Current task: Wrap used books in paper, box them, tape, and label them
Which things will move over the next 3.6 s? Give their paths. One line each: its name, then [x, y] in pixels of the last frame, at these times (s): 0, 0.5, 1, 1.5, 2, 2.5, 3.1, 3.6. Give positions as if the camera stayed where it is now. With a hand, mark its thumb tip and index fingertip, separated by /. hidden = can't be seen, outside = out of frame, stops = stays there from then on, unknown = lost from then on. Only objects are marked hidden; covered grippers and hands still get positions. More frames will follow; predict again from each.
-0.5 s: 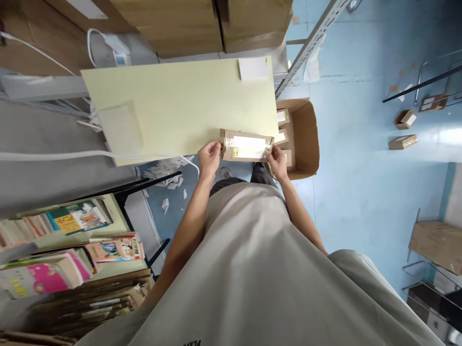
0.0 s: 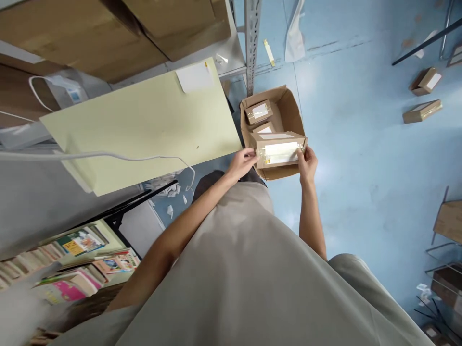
small taped cardboard box with white labels: [279, 151] [276, 142] [276, 123] [276, 123] hidden hidden hidden hidden
left hand: [261, 156]/[257, 153] [269, 147]/[265, 144] [231, 147]/[233, 148] [150, 198]/[163, 190] [52, 286]/[59, 272] [50, 318]/[61, 305] [89, 296]/[95, 290] [85, 276]/[90, 271]

